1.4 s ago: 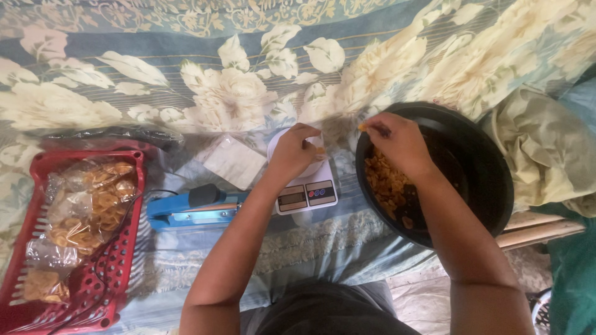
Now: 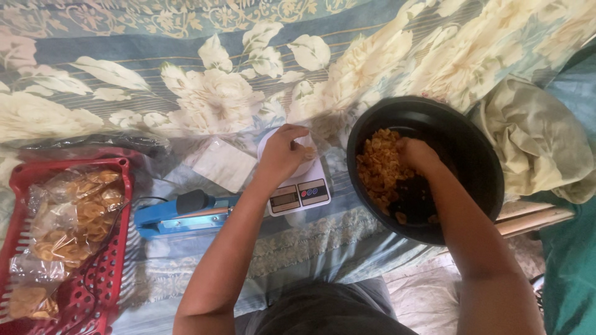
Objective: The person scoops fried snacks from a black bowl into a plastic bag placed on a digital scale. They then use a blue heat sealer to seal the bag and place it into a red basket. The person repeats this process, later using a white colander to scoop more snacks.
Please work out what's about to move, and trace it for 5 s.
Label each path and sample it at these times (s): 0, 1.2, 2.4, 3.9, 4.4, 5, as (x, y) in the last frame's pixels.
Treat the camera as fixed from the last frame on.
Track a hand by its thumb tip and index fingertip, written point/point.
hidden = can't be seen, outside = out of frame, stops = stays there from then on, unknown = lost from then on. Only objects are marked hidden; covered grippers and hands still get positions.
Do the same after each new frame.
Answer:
clear plastic snack bag: (305, 153) (305, 155) (298, 153) (296, 157) (306, 177) (303, 155)
left hand: (296, 147)/(307, 131) (297, 152)/(304, 135) (284, 149)/(297, 133) (273, 177)/(277, 161) (291, 181)/(287, 174) (289, 143)/(270, 112)
right hand: (401, 152)/(401, 145) (401, 163)/(400, 152) (331, 145)/(328, 139) (318, 167)/(313, 158) (323, 171)/(329, 168) (320, 144)/(317, 125)

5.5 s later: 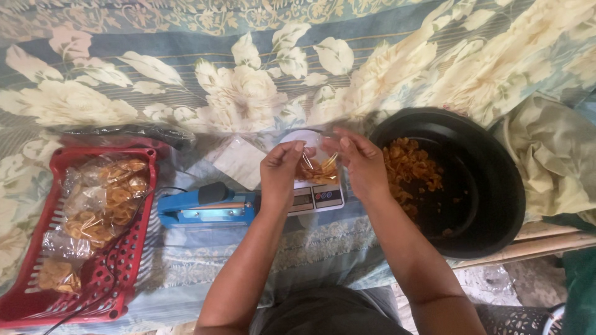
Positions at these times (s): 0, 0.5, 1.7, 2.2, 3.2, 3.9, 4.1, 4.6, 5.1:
clear plastic snack bag: (318, 163) (309, 171) (311, 174) (308, 177) (212, 208) (191, 195) (189, 193) (188, 199) (187, 199)
left hand: (299, 149)/(304, 148) (287, 151)/(292, 154) (290, 159)/(296, 160) (285, 164)/(293, 161) (210, 228)/(201, 213) (190, 228)/(184, 216) (196, 225)/(183, 216) (204, 223)/(179, 216) (206, 223)/(174, 218)
right hand: (338, 142)/(333, 135) (325, 155)/(320, 149) (328, 159)/(321, 153) (323, 156)/(313, 156) (219, 194)/(208, 184) (213, 232)/(193, 224) (225, 239)/(201, 226) (202, 219)/(181, 202) (195, 219)/(176, 208)

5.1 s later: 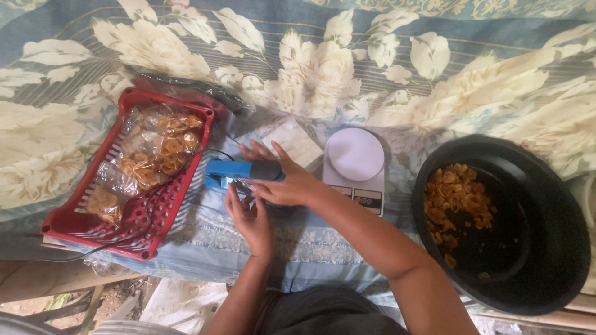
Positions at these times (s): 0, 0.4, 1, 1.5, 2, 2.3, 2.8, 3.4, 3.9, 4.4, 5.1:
clear plastic snack bag: (250, 167) (249, 168) (253, 164) (255, 163) (259, 163) (258, 163) (258, 163) (258, 162) (259, 161) (255, 181) (258, 164)
left hand: (259, 195)/(232, 182) (260, 194)/(230, 182) (265, 196)/(232, 182) (266, 196)/(231, 183) (266, 199)/(231, 187) (248, 194)/(255, 197) (256, 197)/(244, 195) (256, 194)/(247, 186) (260, 193)/(240, 181) stops
right hand: (254, 188)/(239, 173) (255, 185)/(241, 169) (271, 171)/(258, 150) (278, 191)/(266, 176) (285, 194)/(276, 183) (285, 193)/(275, 182) (284, 193)/(275, 182) (286, 194)/(277, 182) (284, 192)/(273, 176) (266, 180)/(257, 164) (278, 194)/(270, 180)

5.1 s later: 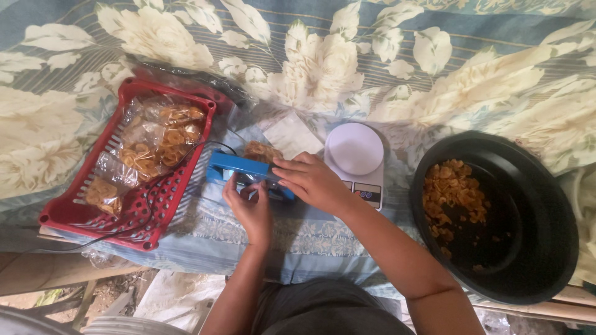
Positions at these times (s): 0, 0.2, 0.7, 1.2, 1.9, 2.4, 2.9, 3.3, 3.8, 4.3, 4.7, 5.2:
clear plastic snack bag: (260, 155) (258, 156) (258, 155) (260, 156) (259, 156) (259, 156) (258, 157) (258, 158) (280, 160) (349, 188) stops
left hand: (264, 184)/(238, 170) (264, 184)/(236, 170) (265, 183)/(234, 170) (254, 187)/(231, 181) (262, 182)/(266, 186) (261, 182)/(265, 189) (260, 183)/(266, 189) (262, 184)/(265, 189) (270, 174)/(275, 180) (359, 157)/(355, 151) (362, 174)/(366, 168) (351, 179)/(354, 171)
right hand: (281, 186)/(273, 171) (277, 183)/(269, 166) (272, 182)/(265, 166) (283, 187)/(277, 173) (285, 185)/(278, 173) (286, 186)/(279, 173) (286, 187)/(279, 175) (286, 189)/(279, 176) (293, 172)/(287, 147) (360, 184)/(355, 173) (370, 182)/(361, 175) (368, 190)/(357, 175)

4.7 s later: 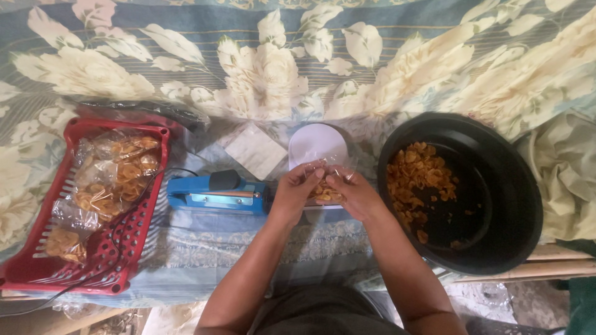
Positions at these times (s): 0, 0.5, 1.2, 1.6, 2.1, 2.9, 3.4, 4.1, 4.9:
clear plastic snack bag: (325, 185) (326, 185) (128, 194) (135, 207) stops
clear plastic snack bag: hidden hidden hidden (272, 183) (316, 158) (333, 175) (358, 181) (377, 175) (365, 165)
left hand: (319, 173)/(323, 166) (302, 182)/(304, 174) (113, 169)/(91, 161) (280, 211)/(283, 203) (304, 172)/(289, 150) (335, 190)/(328, 191) (348, 181)/(360, 168) (366, 178)/(384, 156) (353, 172)/(371, 152)
right hand: (331, 178)/(322, 173) (327, 188)/(316, 174) (304, 183)/(297, 176) (283, 173)/(276, 166) (347, 166)/(342, 162) (342, 180)/(347, 172) (386, 186)/(379, 182) (447, 184)/(448, 179) (378, 175)/(373, 160)

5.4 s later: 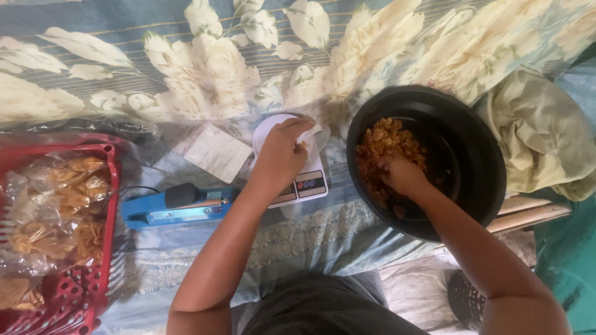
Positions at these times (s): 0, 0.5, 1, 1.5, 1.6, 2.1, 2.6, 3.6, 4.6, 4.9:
clear plastic snack bag: (313, 143) (332, 156) (307, 143) (323, 155) (326, 157) (319, 166) (317, 163) (305, 149) (302, 150) (306, 159)
pinch of fried snacks: hidden hidden hidden (387, 161) (378, 148) (322, 158) (316, 150) hidden hidden hidden
left hand: (298, 147)/(311, 125) (319, 166)/(336, 146) (302, 152)/(303, 126) (308, 164)/(319, 141) (311, 165)/(324, 144) (313, 168)/(323, 145) (311, 161)/(317, 153) (297, 156)/(303, 134) (294, 162)/(300, 137) (302, 171)/(308, 146)
right hand: (381, 176)/(381, 168) (354, 153)/(351, 147) (385, 194)/(376, 182) (388, 158)/(383, 153) (383, 150)/(377, 143) (333, 159)/(328, 154) (331, 154)/(324, 149) (397, 193)/(391, 202) (386, 189)/(373, 181) (384, 165)/(380, 158)

